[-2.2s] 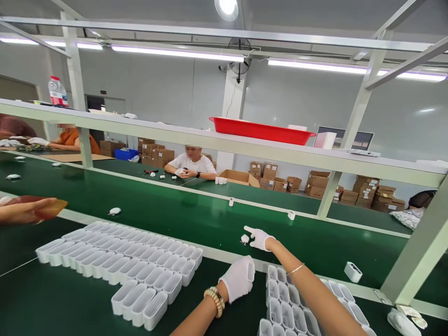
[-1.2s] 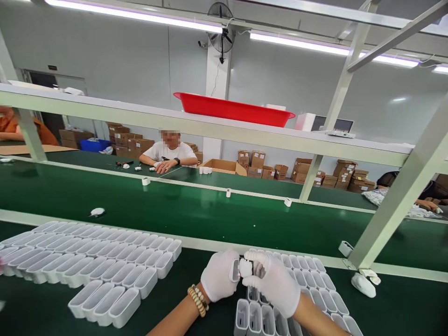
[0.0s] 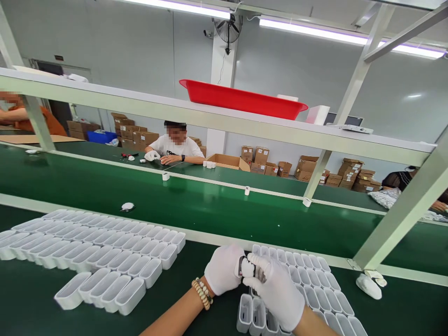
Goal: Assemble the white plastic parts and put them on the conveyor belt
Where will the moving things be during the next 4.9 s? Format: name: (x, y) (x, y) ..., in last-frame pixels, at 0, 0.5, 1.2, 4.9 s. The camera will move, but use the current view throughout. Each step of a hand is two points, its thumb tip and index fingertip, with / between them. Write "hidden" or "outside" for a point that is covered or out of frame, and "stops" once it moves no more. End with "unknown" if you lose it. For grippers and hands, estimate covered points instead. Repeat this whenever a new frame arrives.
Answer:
white plastic case shell: (241, 266) (241, 267) (236, 262) (276, 234)
white plastic insert with electronics: (247, 268) (248, 268) (238, 261) hidden
left hand: (242, 267)/(239, 268) (243, 268)/(239, 268) (235, 263)/(237, 259) (250, 257)/(244, 250)
right hand: (249, 280)/(239, 267) (248, 280)/(241, 258) (267, 267)/(272, 232) unknown

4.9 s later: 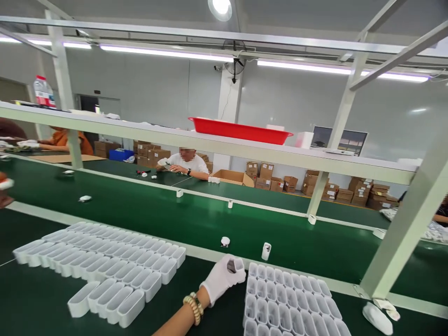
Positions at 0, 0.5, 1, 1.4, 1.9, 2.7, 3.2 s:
white plastic case shell: (237, 267) (237, 266) (238, 264) (243, 272) (243, 277) (242, 278) (244, 282)
white plastic insert with electronics: (225, 241) (225, 241) (235, 254) (248, 270) (249, 275) (248, 275) (253, 275)
left hand: (245, 277)/(239, 269) (243, 279)/(236, 268) (243, 274)/(242, 258) (244, 282)/(247, 261) (246, 286)/(249, 264) (245, 286)/(249, 266) (244, 291)/(250, 270)

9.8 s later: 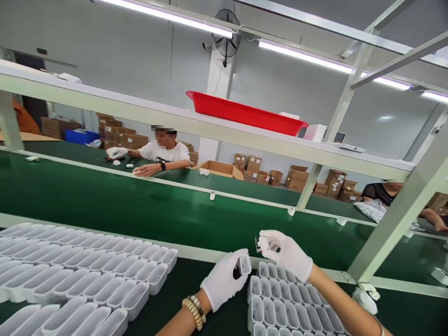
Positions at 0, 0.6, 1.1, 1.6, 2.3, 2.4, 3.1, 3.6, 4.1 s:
white plastic case shell: (244, 265) (250, 280) (249, 281) (250, 281) (247, 276) (247, 276) (247, 284) (244, 285) (243, 287)
white plastic insert with electronics: (262, 244) (263, 280) (261, 281) (261, 280) (258, 273) (256, 273) (247, 281) (246, 283) (245, 286)
left hand: (242, 275)/(248, 253) (247, 287)/(254, 266) (245, 287)/(254, 266) (244, 286)/(255, 268) (244, 282)/(251, 262) (243, 280)/(249, 262) (243, 285)/(249, 265) (247, 290)/(249, 264) (245, 292)/(249, 268)
right hand: (259, 252)/(258, 241) (268, 287)/(259, 279) (265, 286)/(261, 290) (265, 286)/(260, 289) (258, 304)/(252, 280) (257, 308)/(250, 279) (257, 299)/(246, 282) (253, 313)/(242, 307) (251, 332)/(237, 299)

